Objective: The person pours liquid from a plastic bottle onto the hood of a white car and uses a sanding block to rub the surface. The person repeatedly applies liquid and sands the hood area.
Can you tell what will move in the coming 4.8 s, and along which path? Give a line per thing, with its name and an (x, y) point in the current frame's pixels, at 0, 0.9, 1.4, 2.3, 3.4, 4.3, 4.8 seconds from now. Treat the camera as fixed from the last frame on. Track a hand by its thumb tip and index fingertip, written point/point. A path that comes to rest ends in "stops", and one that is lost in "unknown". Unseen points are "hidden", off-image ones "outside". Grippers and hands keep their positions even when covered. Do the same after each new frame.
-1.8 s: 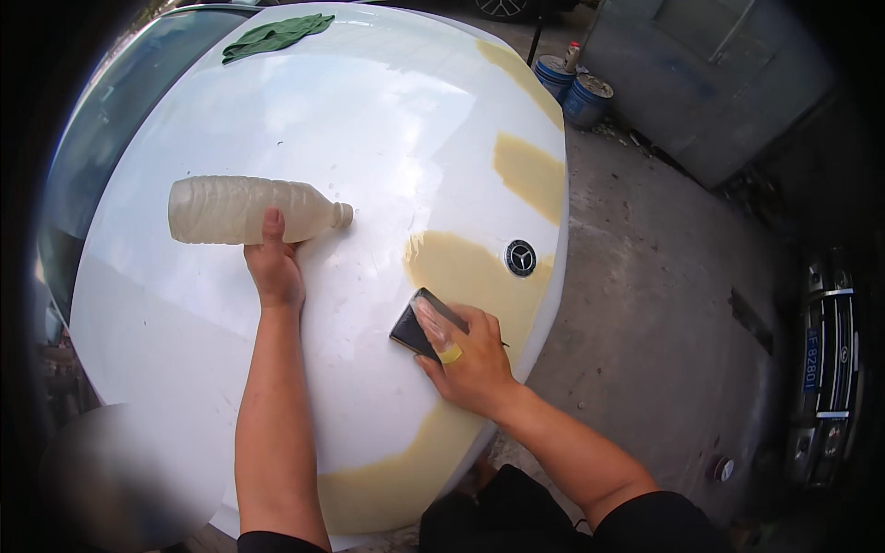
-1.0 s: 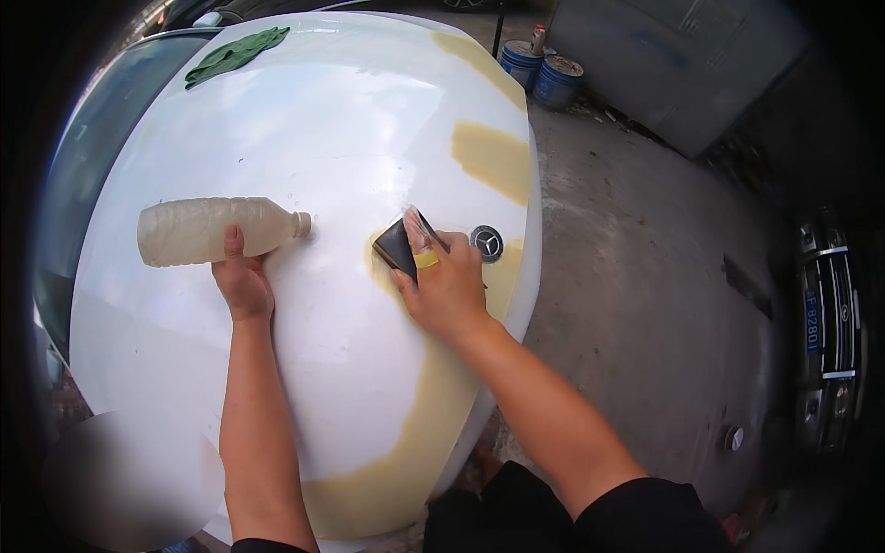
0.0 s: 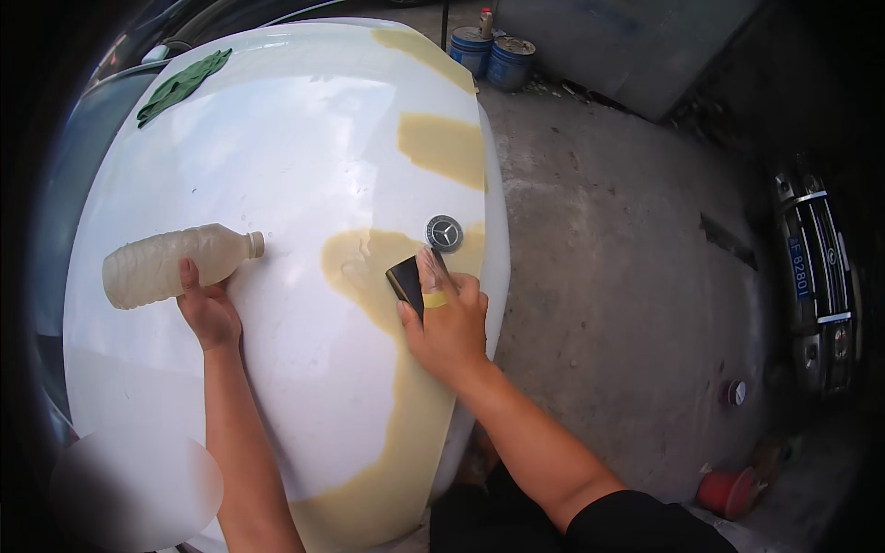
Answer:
black sanding block with sandpaper: (419, 281) (412, 277) (379, 248) (349, 238) (353, 228) (333, 236) (378, 257)
right hand: (404, 309)/(421, 252) (396, 304)/(410, 253) (363, 285)/(375, 229) (342, 273)/(346, 217) (349, 261)/(347, 201) (332, 268)/(325, 212) (379, 295)/(378, 243)

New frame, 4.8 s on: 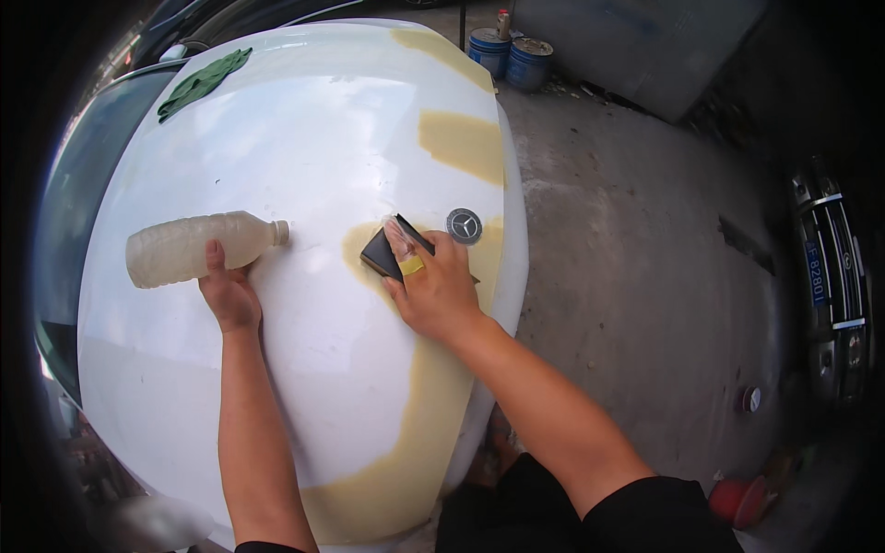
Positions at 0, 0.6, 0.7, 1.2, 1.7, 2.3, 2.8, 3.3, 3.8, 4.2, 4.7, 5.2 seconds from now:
black sanding block with sandpaper: (396, 249) (421, 346) (434, 371) (484, 283) (502, 261) (504, 239) (495, 260) (505, 232) (488, 287) (500, 286) (515, 238) (505, 283)
left hand: (208, 240)/(214, 224) (204, 241)/(212, 224) (202, 241)/(211, 224) (203, 238)/(214, 219) (201, 239)/(214, 220) (186, 250)/(200, 232) stops
right hand: (396, 286)/(396, 235) (417, 376)/(415, 327) (430, 400)/(430, 352) (468, 306)/(493, 255) (491, 285)/(506, 236) (501, 280)/(496, 233) (499, 293)/(484, 256) (506, 268)/(498, 223) (486, 318)/(483, 272) (495, 316)/(500, 268) (504, 269)/(522, 217) (496, 320)/(508, 268)

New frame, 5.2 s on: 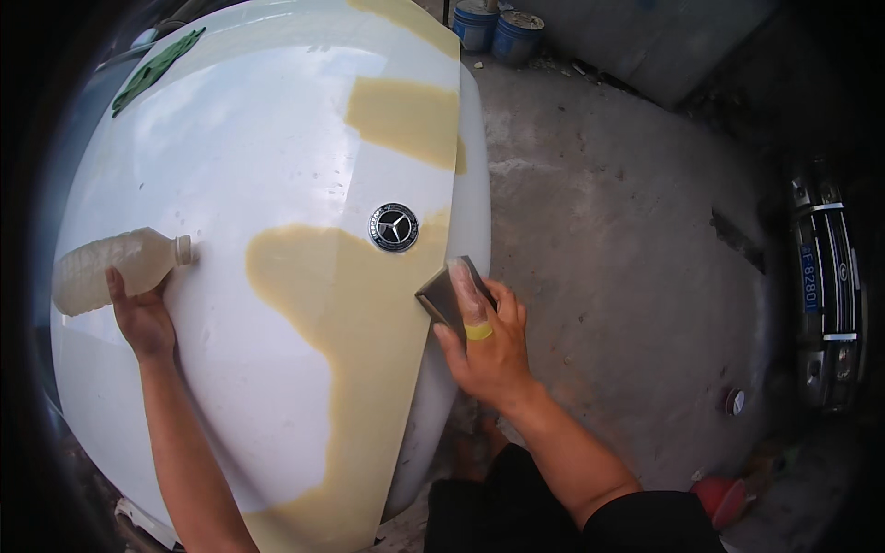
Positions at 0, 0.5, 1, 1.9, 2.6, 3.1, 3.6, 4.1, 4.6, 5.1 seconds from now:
translucent plastic water bottle: (119, 270) (119, 272) (125, 297) (184, 315) (187, 314) stops
black sanding block with sandpaper: (455, 296) (462, 244) (449, 203) (460, 235) (450, 225) (446, 256) (460, 182) (460, 186) (450, 227) (464, 207)
left hand: (108, 268)/(128, 244) (108, 271)/(127, 245) (111, 302)/(126, 273) (176, 340)/(175, 293) (177, 333)/(174, 291) (177, 329)/(179, 289) (179, 319)/(183, 278) (176, 322)/(178, 282) stops
right hand: (444, 338)/(457, 279) (463, 281)/(453, 223) (467, 242)/(433, 209) (483, 256)/(441, 245) (473, 249)/(431, 219) (464, 279)/(429, 243) (467, 223)/(447, 171) (464, 215)/(448, 160) (456, 262)/(439, 207) (460, 237)/(457, 178)

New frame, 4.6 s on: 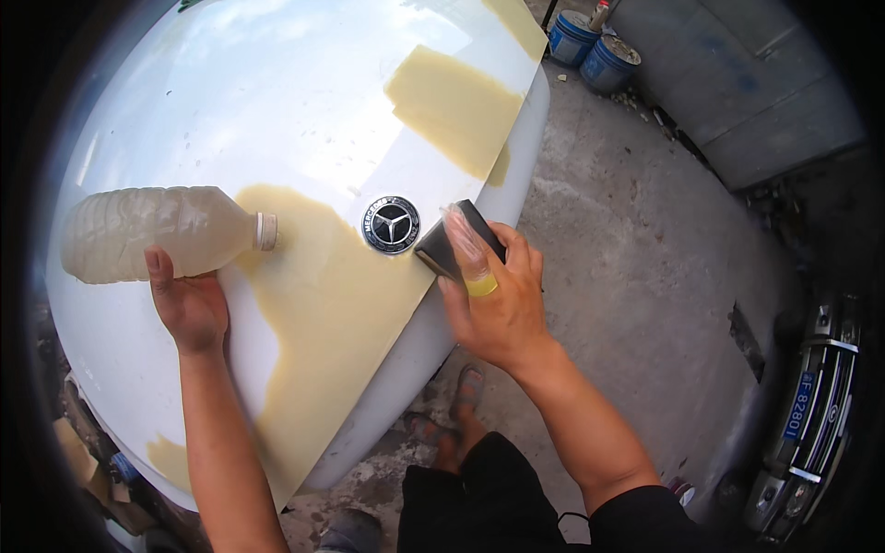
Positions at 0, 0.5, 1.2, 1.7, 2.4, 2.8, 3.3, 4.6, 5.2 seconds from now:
black sanding block with sandpaper: (458, 243) (483, 225) (462, 268) (504, 203) (489, 222) (461, 253) (457, 269) (430, 288) (475, 330)
right hand: (452, 281)/(451, 218) (467, 255)/(486, 190) (453, 290)/(471, 227) (482, 241)/(510, 177) (470, 255)/(491, 191) (450, 286)/(457, 218) (444, 303)/(456, 238) (409, 310)/(441, 239) (450, 347)/(513, 289)

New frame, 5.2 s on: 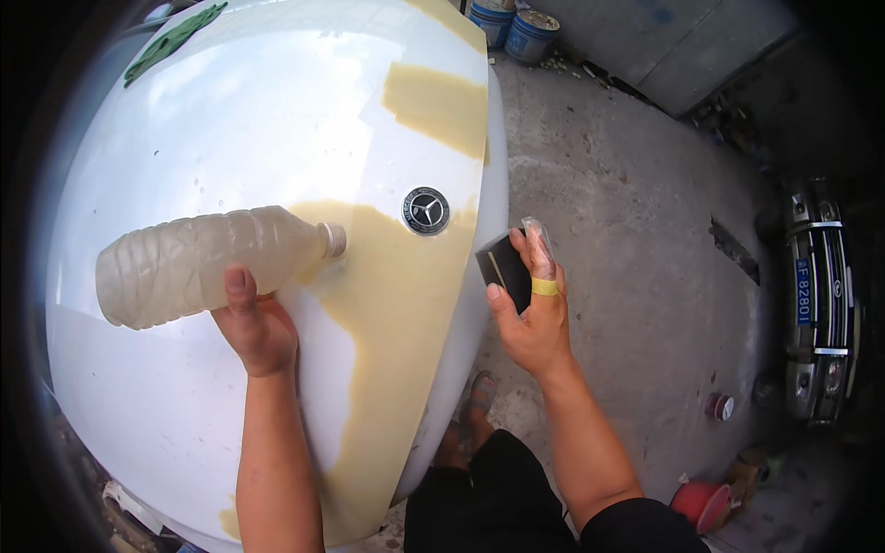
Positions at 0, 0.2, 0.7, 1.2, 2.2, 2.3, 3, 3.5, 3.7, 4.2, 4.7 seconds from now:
translucent plastic water bottle: (216, 264) (218, 258) (225, 257) (225, 267) (218, 259) (219, 257) (217, 261) (212, 257) (203, 266) (202, 258) (166, 240)
black sanding block with sandpaper: (510, 270) (449, 304) (480, 248) (470, 296) (489, 250) (494, 241) (455, 336) (445, 345) (466, 219) (435, 364) (385, 416)
left hand: (222, 268)/(228, 223) (223, 264)/(229, 221) (227, 264)/(236, 223) (226, 268)/(234, 227) (220, 266)/(228, 225) (221, 264)/(228, 223) (217, 266)/(228, 224) (206, 255)/(220, 215) (197, 268)/(214, 228) (188, 275)/(208, 230) (150, 248)/(171, 206)
right hand: (493, 292)/(530, 227) (445, 328)/(452, 269) (463, 289)/(479, 229) (452, 319)/(469, 263) (457, 303)/(490, 250) (464, 282)/(499, 230) (445, 346)/(486, 302) (435, 344)/(480, 300) (458, 231)/(500, 203) (430, 370)/(472, 336) (367, 437)/(414, 396)

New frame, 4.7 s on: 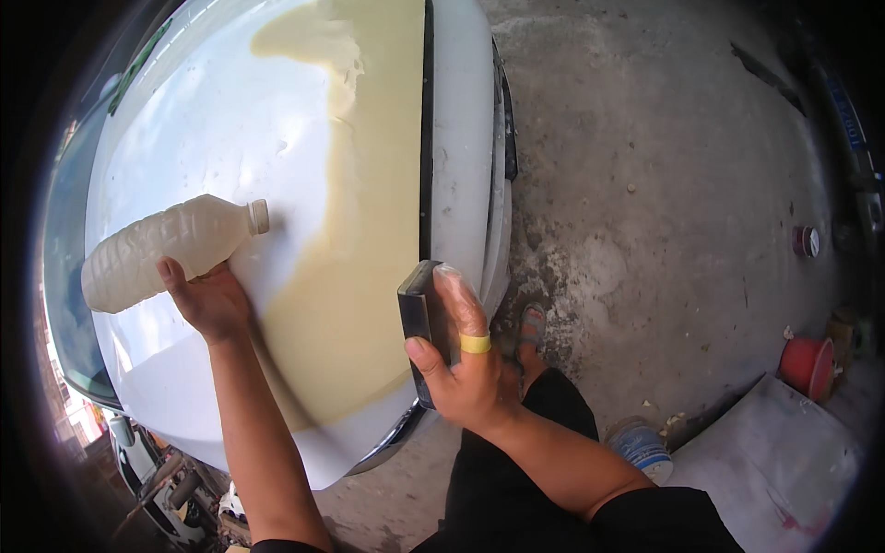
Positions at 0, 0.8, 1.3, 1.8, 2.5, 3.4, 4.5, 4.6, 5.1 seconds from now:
translucent plastic water bottle: (172, 250) (205, 226) (210, 225) (210, 215) (212, 209) (223, 230) (220, 238) (217, 247) (218, 267)
black sanding block with sandpaper: (420, 308) (463, 213) (471, 237) (476, 328) (472, 326) (452, 226) (443, 266) (442, 165) (439, 190)
left hand: (156, 260)/(168, 225) (201, 230)/(216, 195) (204, 230)/(217, 197) (210, 210)/(220, 183) (219, 210)/(223, 183) (223, 238)/(226, 205) (222, 246)/(228, 214) (222, 251)/(229, 218) (216, 281)/(227, 244)
right hand: (409, 340)/(444, 274) (464, 199)/(493, 177) (465, 217)/(494, 189) (471, 316)/(493, 281) (469, 309)/(498, 271) (439, 233)/(469, 178) (440, 289)/(430, 248) (437, 194)/(436, 142) (438, 221)/(431, 164)

